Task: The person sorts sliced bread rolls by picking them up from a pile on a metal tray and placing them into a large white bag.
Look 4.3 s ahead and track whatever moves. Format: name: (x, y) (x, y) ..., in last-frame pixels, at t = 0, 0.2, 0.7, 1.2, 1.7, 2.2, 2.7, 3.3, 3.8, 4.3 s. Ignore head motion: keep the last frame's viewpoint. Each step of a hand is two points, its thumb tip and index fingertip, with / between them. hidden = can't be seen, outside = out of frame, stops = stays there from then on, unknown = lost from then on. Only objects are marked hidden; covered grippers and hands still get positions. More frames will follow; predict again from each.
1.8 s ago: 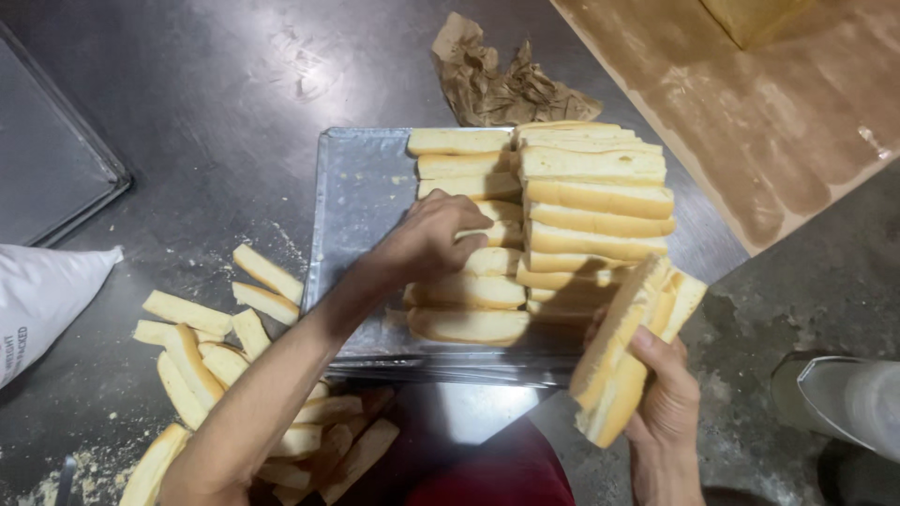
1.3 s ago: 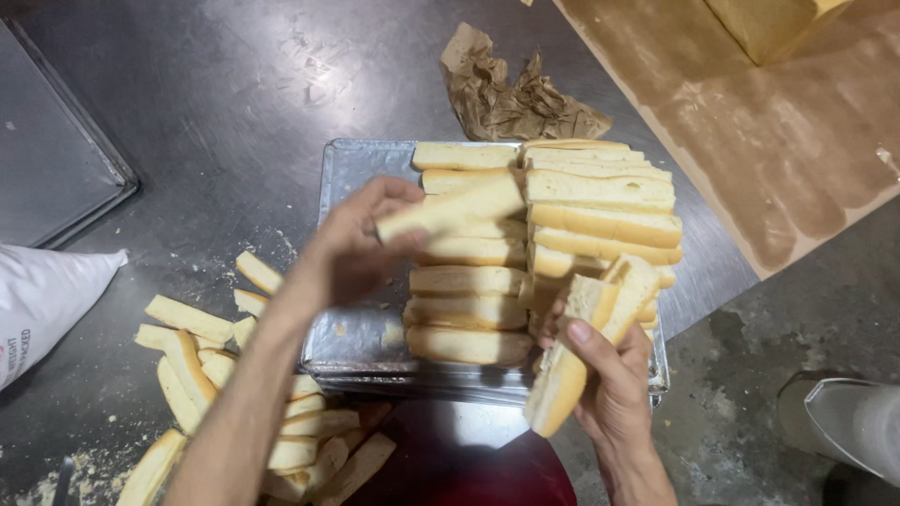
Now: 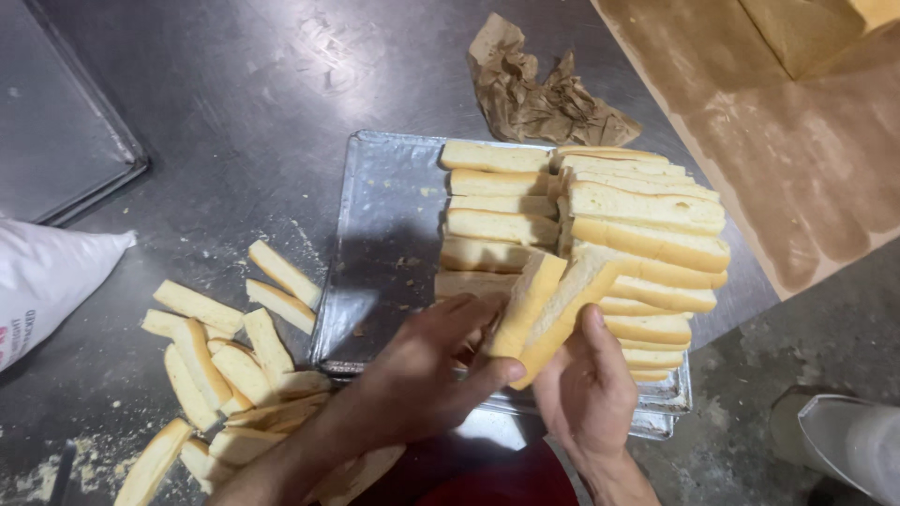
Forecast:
bunch of bread slices: (555, 312) (540, 330) (512, 343) (501, 306) (502, 338) (492, 229) (513, 167) (511, 158) stops
bread slice: (526, 309) (467, 217) (512, 177) hidden hidden hidden hidden hidden hidden hidden
bread slice: hidden hidden hidden (476, 182) (520, 165) (508, 160) hidden hidden hidden hidden
pair of bread slices: hidden hidden hidden hidden hidden hidden hidden (244, 264) (253, 254) (210, 231)
pair of bread slices: hidden hidden hidden hidden hidden hidden hidden (151, 323) (122, 307) (195, 280)
left hand: (522, 376)/(520, 299) (435, 271)/(445, 250) (502, 168)/(525, 154) (453, 209)/(461, 187) (508, 184)/(513, 144) (473, 247)/(487, 206) (498, 182)/(524, 153) (194, 347)/(171, 359) (141, 329)/(141, 318) (174, 309)/(166, 293)
right hand: (599, 323)/(559, 289) (565, 312)/(522, 289) (539, 330)/(499, 300) (504, 298)/(492, 264) (490, 325)/(490, 299) (539, 270)/(481, 233) (532, 314)/(459, 288) (244, 286)/(251, 250) (229, 278)/(254, 243) (233, 263)/(233, 231)

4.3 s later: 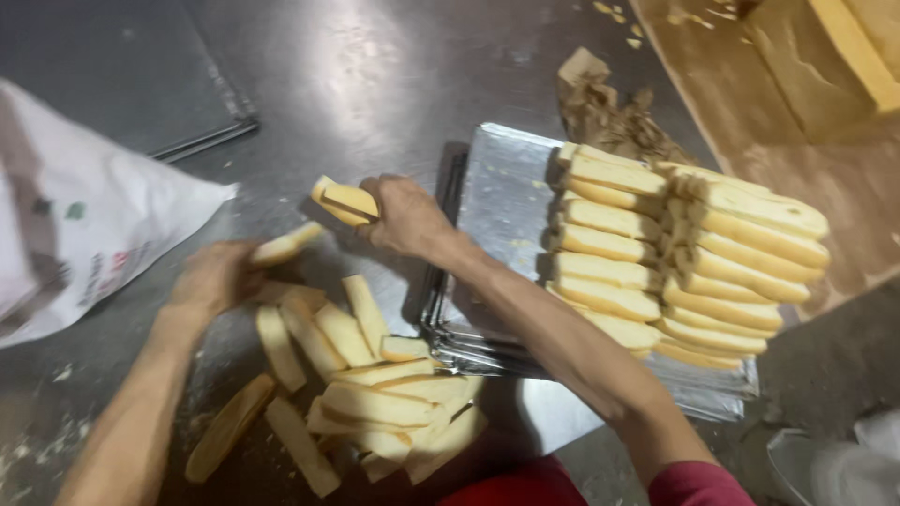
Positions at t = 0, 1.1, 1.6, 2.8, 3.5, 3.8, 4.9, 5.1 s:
pair of bread slices: (346, 201) (603, 223) (638, 224) stops
pair of bread slices: (281, 250) (345, 169) (613, 269) (612, 269) (635, 273) stops
pair of bread slices: hidden (328, 258) (328, 258) (328, 258) (255, 235) (261, 417) (475, 332) (641, 300)
bread slice: hidden hidden hidden hidden (373, 307) (401, 334) (651, 348) (713, 387)
left hand: (261, 274)/(254, 257) (360, 204)/(343, 173) (611, 294)/(626, 254) (594, 291)/(586, 262) (274, 260)/(278, 264) (302, 425)/(290, 437) (444, 365)/(444, 313) (587, 304)/(600, 278)
right hand: (366, 233)/(367, 205) (601, 269)/(602, 216) (760, 252)/(745, 196) (652, 317)/(642, 285) (367, 323)/(375, 298) (393, 366)/(391, 344) (657, 376)/(658, 311) (693, 392)/(699, 343)

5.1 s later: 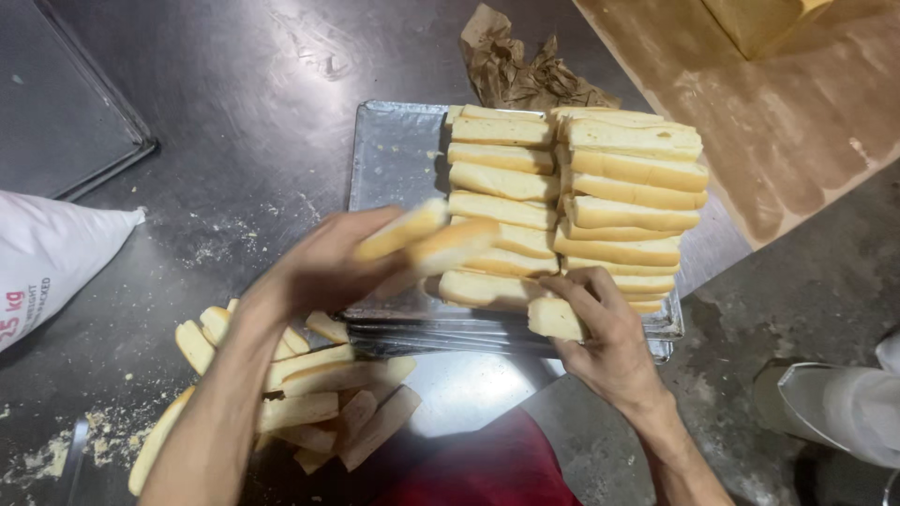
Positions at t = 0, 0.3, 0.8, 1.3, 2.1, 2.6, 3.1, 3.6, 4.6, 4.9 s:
pair of bread slices: (426, 242) (491, 235) (506, 263) (507, 267) (511, 256) stops
bread slice: (557, 318) (535, 329) (528, 320) (596, 320) (649, 307) (585, 262) (503, 223) (494, 224) (519, 209) (519, 209)
pair of bread slices: hidden hidden hidden hidden hidden hidden hidden hidden (177, 331) (174, 410)
left hand: (407, 257)/(424, 230) (478, 242)/(497, 236) (505, 269)/(496, 251) (502, 292)/(516, 257) (491, 294)/(532, 264) (560, 298)/(563, 226) (473, 231)/(518, 204) (473, 217)/(494, 203) (181, 343)/(169, 341) (173, 439)/(142, 412)
right hand: (545, 326)/(535, 276) (551, 332)/(543, 289) (542, 326)/(534, 288) (565, 312)/(570, 270) (662, 288)/(635, 253) (642, 259)/(602, 193) (597, 294)/(608, 244) (516, 287)/(529, 227) (317, 381)/(304, 361) (286, 420)/(285, 399)

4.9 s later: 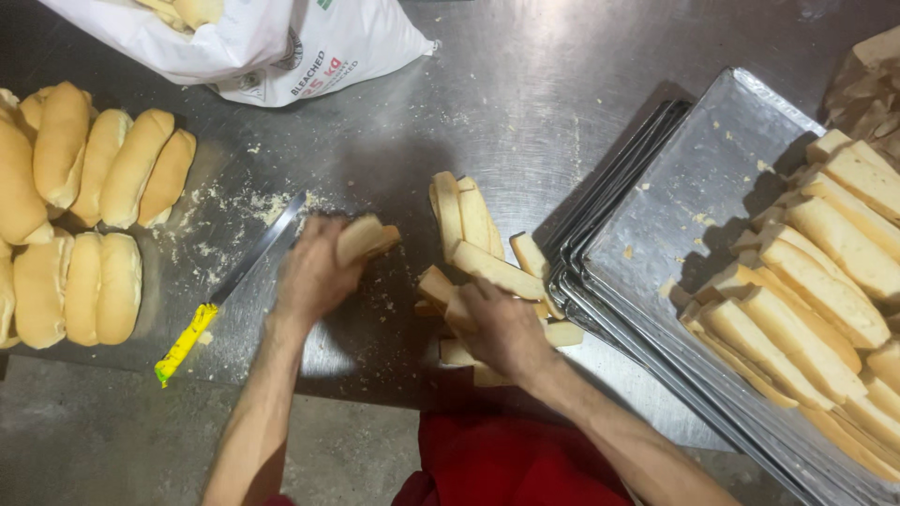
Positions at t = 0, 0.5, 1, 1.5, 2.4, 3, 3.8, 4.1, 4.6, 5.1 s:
pair of bread slices: (366, 239) (488, 190) outside outside outside outside hidden hidden hidden hidden
pair of bread slices: (492, 275) (625, 355) outside outside (877, 394) outside outside outside stops
pair of bread slices: hidden hidden hidden hidden hidden hidden hidden hidden (465, 271) (420, 233)
pair of bread slices: hidden hidden hidden hidden hidden hidden hidden hidden (508, 257) (492, 219)
left hand: (352, 261)/(343, 224) (492, 235)/(487, 183) outside outside outside outside outside (888, 161)/outside (485, 278)/(440, 271) (425, 217)/(420, 205)
right hand: (454, 317)/(462, 300) (626, 377)/(618, 342) outside/(851, 501) outside/(896, 485) outside/(853, 317) outside outside/(876, 365) (876, 397)/(834, 357) (518, 284)/(522, 231) (488, 239)/(514, 204)

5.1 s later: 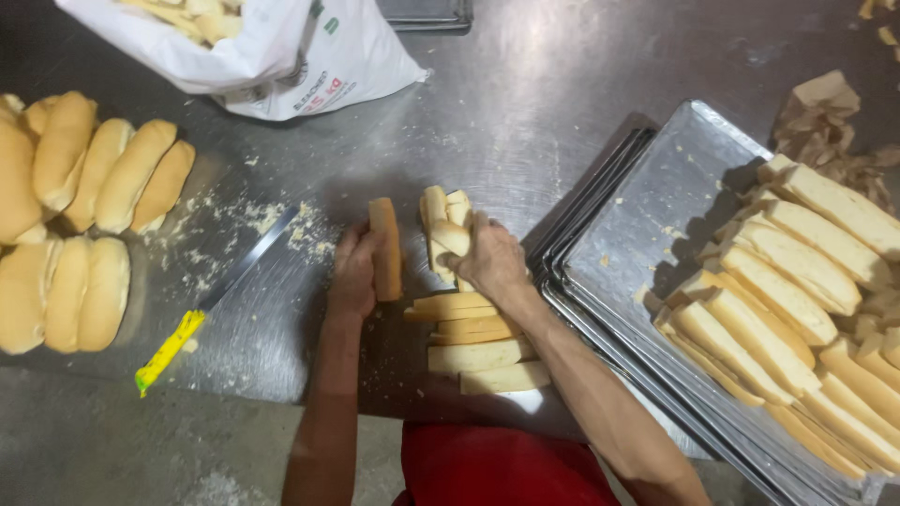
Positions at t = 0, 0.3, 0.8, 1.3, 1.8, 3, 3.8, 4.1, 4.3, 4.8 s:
pair of bread slices: (384, 249) (419, 225) (459, 201) (865, 239) (862, 264) (852, 255) stops
pair of bread slices: (453, 239) (489, 217) (633, 340) (750, 486) (780, 488) (849, 447) (771, 315) (754, 299) (775, 311) (775, 311)
bread slice: hidden hidden hidden hidden hidden (476, 247) (476, 247) (476, 247) (476, 247) (426, 235)
bread slice: hidden hidden hidden hidden hidden (518, 248) (518, 248) (518, 248) (499, 237) (462, 217)
left hand: (389, 234)/(387, 224) (441, 239)/(402, 223) (465, 230)/(455, 202) (849, 257)/(897, 225) (855, 286)/outside (835, 284)/(886, 285) (776, 297)/(759, 269) (748, 281)/(735, 251) (580, 233)/(561, 211) (424, 245)/(409, 244)
right hand: (449, 256)/(474, 226) (482, 234)/(488, 216) (655, 339)/(646, 313) outside/(821, 462) outside/(870, 477) outside outside (772, 340)/(837, 278) (741, 335)/(813, 273) (455, 244)/(472, 209)

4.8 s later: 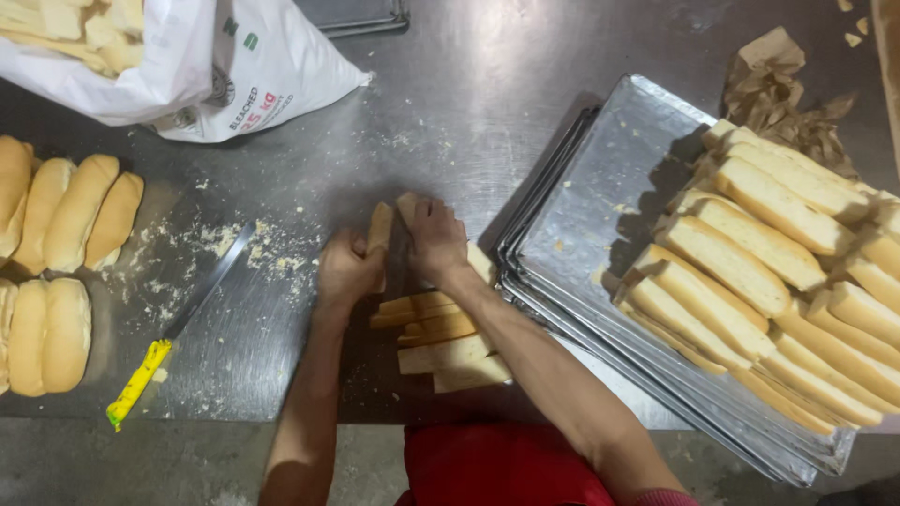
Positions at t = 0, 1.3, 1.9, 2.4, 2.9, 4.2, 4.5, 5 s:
bread slice: (378, 236) (791, 285) (872, 321) hidden hidden hidden hidden hidden
bread slice: (411, 214) (762, 443) (896, 436) (784, 280) (791, 288) (826, 279) hidden hidden
bread slice: hidden (696, 446) (894, 413) (660, 224) (705, 186) (884, 245) (830, 230) (830, 230)
left hand: (379, 247)/(365, 248) (695, 281)/(738, 251) (876, 439)/(886, 365) (617, 277)/(640, 235) (649, 245)/(668, 199) (829, 240)/(855, 206) (749, 213)/(766, 178) (454, 304)/(452, 283)
right hand: (410, 241)/(422, 204) (717, 463)/(685, 381) (853, 433)/(843, 382) (765, 306)/(804, 231) (761, 300)/(799, 251) outside (816, 269)/(867, 214) (516, 374)/(496, 339)

